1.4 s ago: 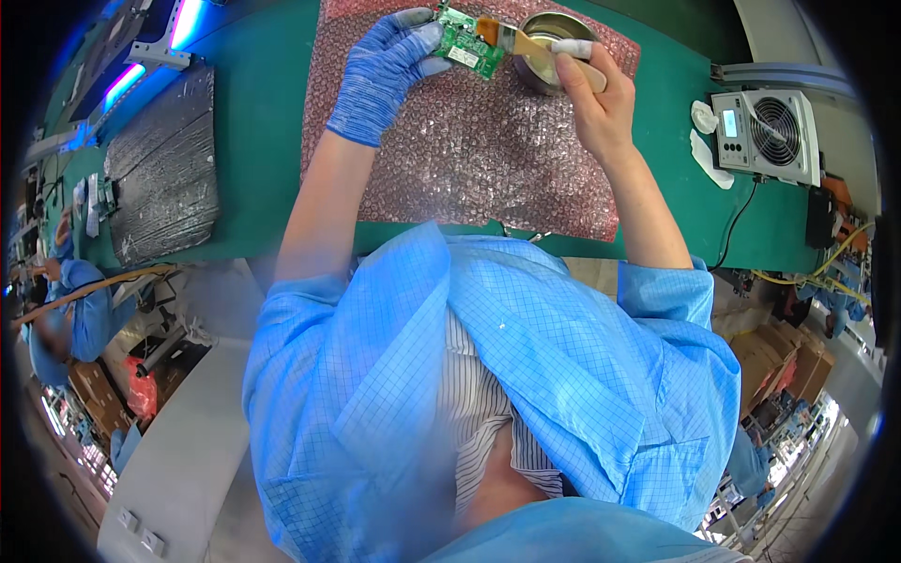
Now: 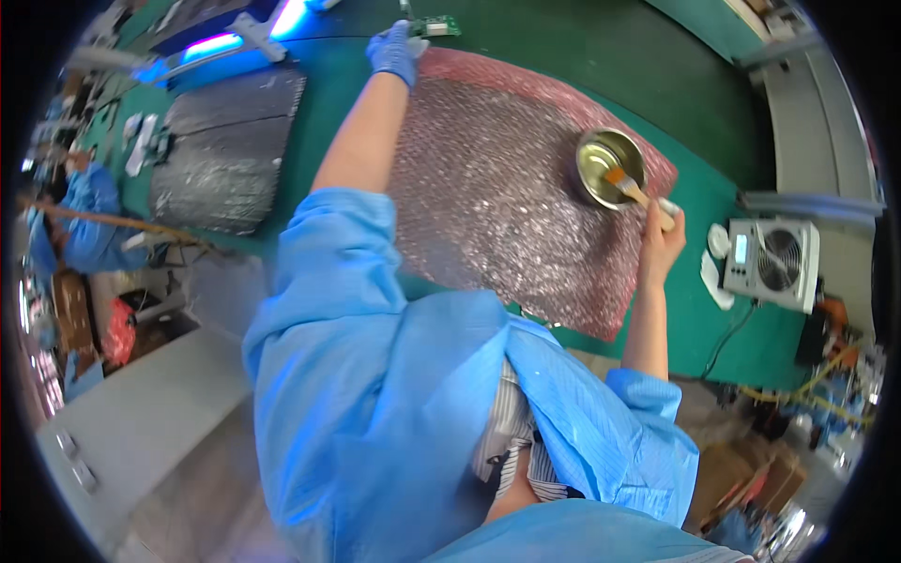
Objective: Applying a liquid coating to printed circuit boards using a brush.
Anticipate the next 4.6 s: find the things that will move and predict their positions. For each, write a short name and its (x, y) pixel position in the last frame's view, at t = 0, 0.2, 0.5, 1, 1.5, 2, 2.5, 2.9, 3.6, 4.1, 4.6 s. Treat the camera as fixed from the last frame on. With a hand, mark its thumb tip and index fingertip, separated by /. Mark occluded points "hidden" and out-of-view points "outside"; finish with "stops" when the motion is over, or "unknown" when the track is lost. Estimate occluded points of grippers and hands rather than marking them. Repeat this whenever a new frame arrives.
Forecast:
bunch of green circuit boards with white connectors: (159, 146) (159, 146) (159, 146) (159, 146) (159, 146) (159, 146) (159, 146) (159, 146) (159, 146) (151, 129) (259, 142)
left hand: (417, 24)/(415, 30) (411, 35)/(404, 36) (346, 70)/(336, 64) (345, 114)/(337, 104) (351, 125)/(343, 116) (358, 132)/(352, 123) (217, 122)/(204, 120) (174, 161)/(161, 168) (168, 142)/(167, 134) (147, 139)/(144, 146) (249, 143)/(273, 130)
right hand: (656, 203)/(657, 202) (660, 201)/(666, 199) (681, 217)/(689, 213) (667, 249)/(682, 248) (669, 249)/(683, 247) (676, 252)/(687, 249) (530, 250)/(522, 239) (327, 249)/(311, 241) (317, 254)/(301, 243) (314, 251)/(300, 239) (329, 222)/(324, 215)

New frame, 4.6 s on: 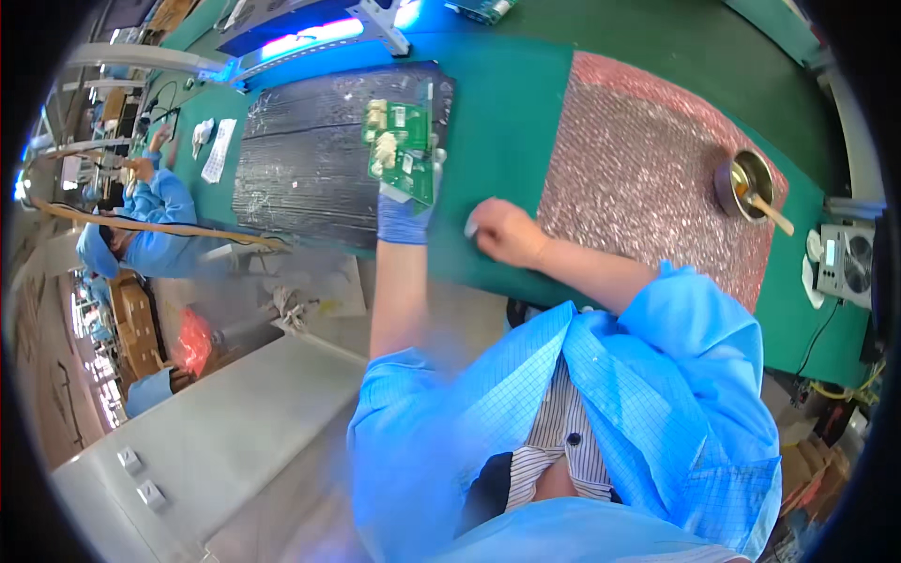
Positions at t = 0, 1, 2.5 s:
bunch of green circuit boards with white connectors: (401, 148) (601, 239) (588, 236)
left hand: (383, 150)/(412, 134) (614, 246)/(638, 251) (615, 250)/(631, 245)
right hand: (489, 237)/(483, 229) (671, 240)/(661, 231) (657, 245)/(650, 234)

